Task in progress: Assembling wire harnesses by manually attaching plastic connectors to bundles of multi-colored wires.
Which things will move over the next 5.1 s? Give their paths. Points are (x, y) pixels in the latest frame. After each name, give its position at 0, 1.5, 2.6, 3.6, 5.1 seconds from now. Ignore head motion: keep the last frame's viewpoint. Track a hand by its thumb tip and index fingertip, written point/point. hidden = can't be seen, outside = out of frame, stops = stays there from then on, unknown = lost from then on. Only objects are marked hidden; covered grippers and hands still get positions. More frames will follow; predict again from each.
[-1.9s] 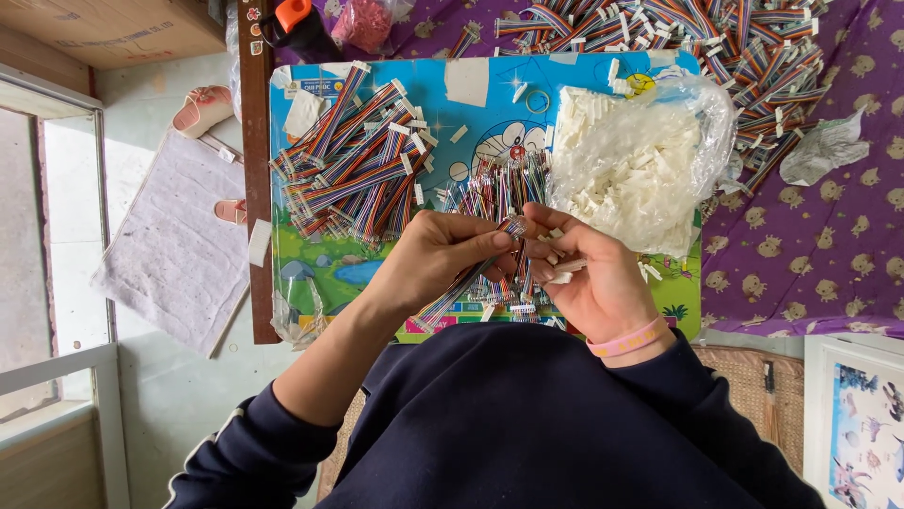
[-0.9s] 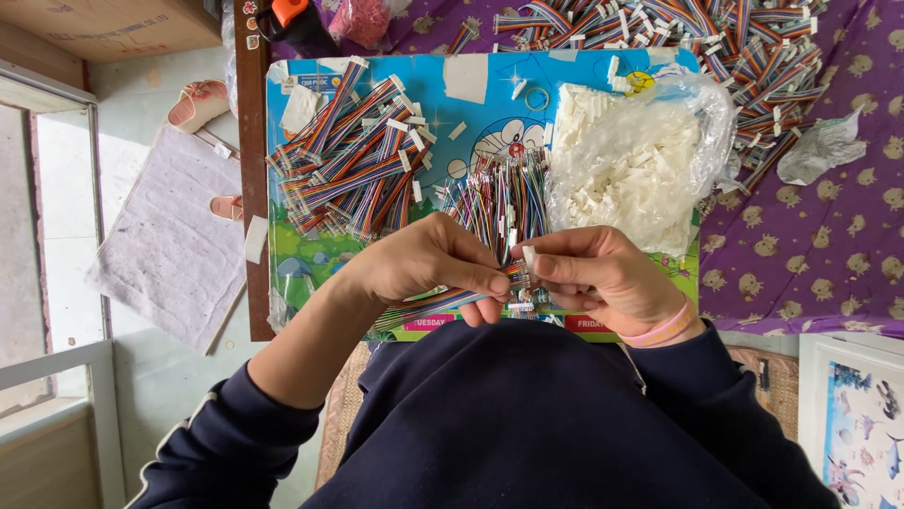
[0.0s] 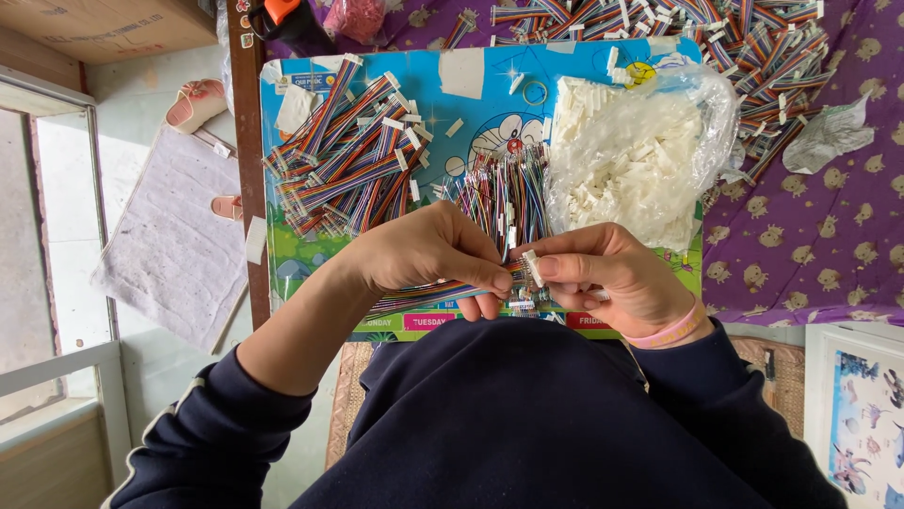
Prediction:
multi-colored wire ribbon: (444, 291) (444, 290) (446, 287) (459, 265) (488, 223)
small white plastic connector: (533, 267) (527, 264) (511, 270) (518, 244) (504, 281)
left hand: (510, 293)/(511, 292) (510, 285)/(511, 290) (500, 279)/(503, 296) (506, 259)/(497, 282) (492, 243)/(504, 245)
right hand: (546, 274)/(523, 253) (535, 273)/(523, 259) (506, 275)/(505, 273) (515, 252)/(509, 244) (512, 265)/(511, 271)

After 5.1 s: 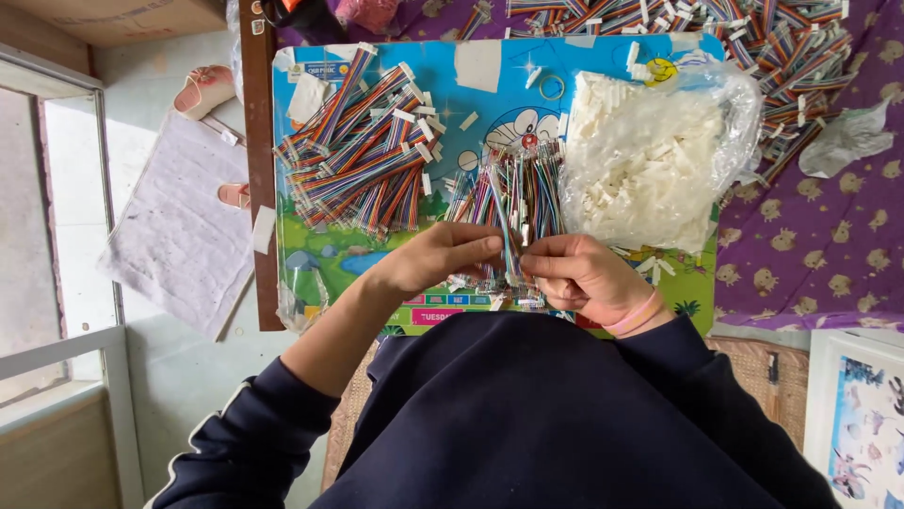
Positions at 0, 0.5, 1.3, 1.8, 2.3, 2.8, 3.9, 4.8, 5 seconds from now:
multi-colored wire ribbon: hidden (548, 201) (535, 168) (532, 176) (521, 267) (511, 274) (504, 269) (483, 283) (481, 284)
left hand: (504, 239)/(514, 242) (504, 193)/(523, 208) (566, 228)/(569, 252) (554, 214)/(564, 223) (581, 213)/(569, 237) (567, 226)/(564, 255) (562, 224)/(564, 246) (535, 262)/(535, 271) (531, 263)/(530, 276)
right hand: (523, 262)/(521, 268) (582, 282)/(573, 298) (545, 272)/(552, 291) (545, 276)/(556, 298) (580, 201)/(566, 207) (579, 193)/(556, 196) (570, 191)/(560, 224) (543, 240)/(527, 230) (543, 253)/(527, 242)

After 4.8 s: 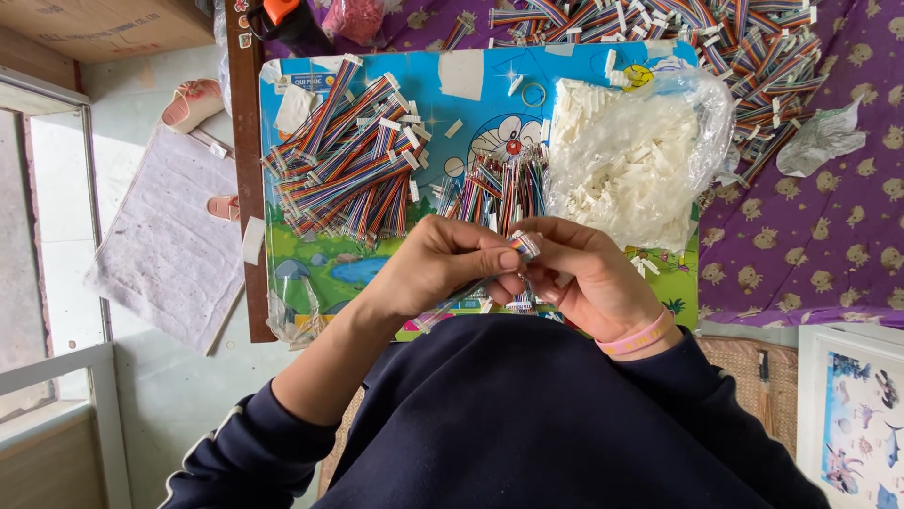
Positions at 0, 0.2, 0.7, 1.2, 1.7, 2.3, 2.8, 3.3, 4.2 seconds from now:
multi-colored wire ribbon: (473, 284) (470, 285) (452, 294) (445, 287) (442, 286) (443, 289) (463, 273) stops
left hand: (522, 262)/(523, 271) (518, 263)/(517, 276) (518, 288)/(520, 291) (514, 288)/(514, 291) (513, 283)/(513, 289) (518, 277)/(516, 287) (518, 263)/(520, 284) (504, 270)/(502, 294) (514, 274)/(495, 291)
right hand: (531, 241)/(516, 232) (531, 254)/(516, 244) (541, 270)/(525, 257) (549, 274)/(532, 258) (549, 271)/(532, 257) (537, 265)/(528, 254) (528, 255)/(524, 246) (528, 270)/(526, 260) (526, 263)/(528, 258)

